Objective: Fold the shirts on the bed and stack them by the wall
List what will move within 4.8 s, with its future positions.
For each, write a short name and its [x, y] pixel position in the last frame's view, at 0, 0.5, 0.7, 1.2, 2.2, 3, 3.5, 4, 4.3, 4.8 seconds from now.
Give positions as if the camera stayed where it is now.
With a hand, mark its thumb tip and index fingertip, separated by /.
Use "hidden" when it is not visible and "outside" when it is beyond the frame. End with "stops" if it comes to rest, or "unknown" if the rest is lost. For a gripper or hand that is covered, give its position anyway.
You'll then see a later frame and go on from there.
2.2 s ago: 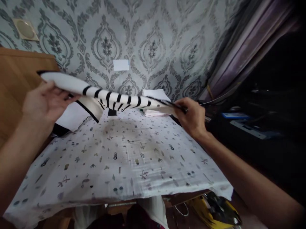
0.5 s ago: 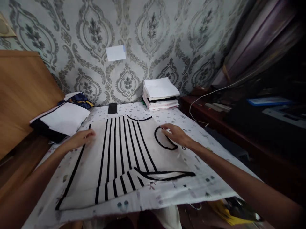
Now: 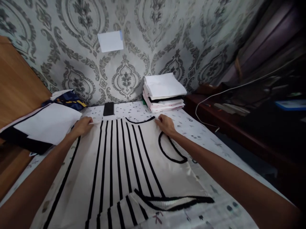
white sleeveless top with black stripes: [123, 159] [124, 160] [123, 163] [122, 158] [119, 156] [118, 162] [119, 154] [120, 152] [123, 150] [123, 150]
left hand: [92, 124]/[91, 124] [109, 129]/[110, 122] [121, 136]/[123, 130] [93, 123]/[94, 121] [100, 141]/[98, 132] unknown
right hand: [157, 120]/[158, 121] [143, 126]/[141, 122] [126, 137]/[121, 134] [127, 119]/[125, 116] [140, 133]/[139, 126] [192, 204]/[180, 194] [184, 159]/[179, 161] [187, 173]/[180, 158] [189, 170]/[183, 157] [187, 165]/[182, 155]

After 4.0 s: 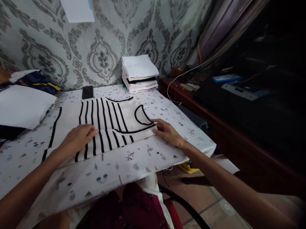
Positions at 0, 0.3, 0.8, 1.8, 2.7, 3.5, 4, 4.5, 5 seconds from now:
left hand: [97, 130]/[92, 136] [112, 129]/[104, 129] [109, 125]/[108, 125] [67, 136]/[71, 132] [73, 104]/[77, 102] [62, 131]/[69, 132] [64, 129]/[69, 130] [64, 131]/[68, 132] [96, 126]/[99, 121]
right hand: [153, 130]/[149, 122] [154, 128]/[152, 121] [154, 125]/[152, 120] [137, 127]/[135, 119] [107, 99]/[104, 95] [111, 118]/[109, 120] [138, 104]/[132, 101] [141, 103]/[135, 103] [128, 106]/[123, 105]

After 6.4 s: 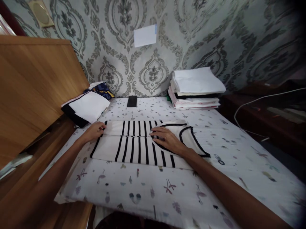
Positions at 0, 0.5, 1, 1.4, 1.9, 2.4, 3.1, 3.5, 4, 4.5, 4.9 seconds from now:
white sleeveless top with black stripes: [142, 139] [141, 139] [141, 140] [141, 140] [141, 140] [143, 140] [141, 139] [140, 141] [144, 143] [131, 139] [130, 140]
left hand: [102, 129]/[105, 129] [106, 122]/[105, 123] [117, 129]/[115, 121] [115, 130]/[112, 123] [115, 130]/[112, 123] [105, 132]/[113, 124] unknown
right hand: [154, 138]/[150, 135] [154, 139]/[150, 135] [154, 140]/[150, 135] [158, 136]/[155, 130] [188, 127]/[184, 119] [187, 127]/[181, 124] [203, 133]/[198, 126] [213, 163]/[216, 164] [212, 157]/[218, 160] [139, 148]/[135, 144] [130, 153]/[125, 152]

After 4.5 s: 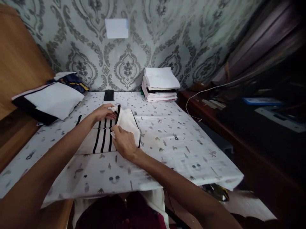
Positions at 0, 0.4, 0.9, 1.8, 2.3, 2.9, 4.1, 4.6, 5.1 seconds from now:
white sleeveless top with black stripes: [109, 130] [109, 132] [108, 131] [108, 132] [108, 132] [107, 131] [101, 130] [88, 128] [85, 130]
left hand: [116, 113]/[115, 109] [111, 110]/[109, 113] [107, 113]/[107, 110] [103, 116]/[99, 120] [104, 117]/[103, 112] [118, 139]/[117, 124] [93, 113]/[102, 114] [78, 122]/[83, 123] [69, 125]/[69, 117]
right hand: [116, 135]/[112, 132] [108, 142]/[103, 143] [101, 143]/[98, 145] [118, 119]/[116, 116] [121, 119]/[121, 113] [123, 128]/[122, 121] [89, 122]/[93, 112] [69, 134]/[71, 126] [72, 153]/[66, 147]

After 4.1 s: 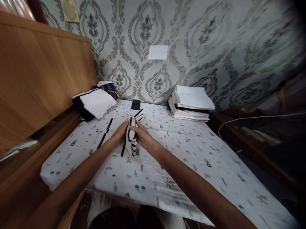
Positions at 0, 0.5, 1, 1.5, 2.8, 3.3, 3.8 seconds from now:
white sleeveless top with black stripes: [129, 135] [112, 128] [114, 128] [118, 126] [108, 131] [110, 127] [170, 121]
left hand: [128, 119]/[133, 121] [113, 124]/[116, 125] [105, 125]/[106, 118] [131, 121]/[132, 117] [115, 119]/[115, 116] [109, 118]/[105, 119] [133, 117]/[131, 113]
right hand: [127, 127]/[129, 119] [106, 133]/[107, 126] [106, 150]/[102, 144] [106, 154]/[101, 145] [122, 143]/[127, 146] [115, 135]/[120, 135] [166, 132]/[163, 127]

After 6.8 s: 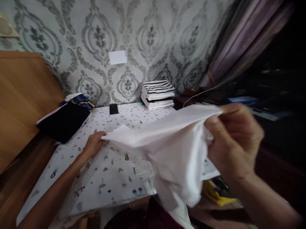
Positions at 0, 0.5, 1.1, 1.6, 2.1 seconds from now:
plain white T-shirt: [165, 143] [145, 153] [130, 160] [133, 160] [133, 156]

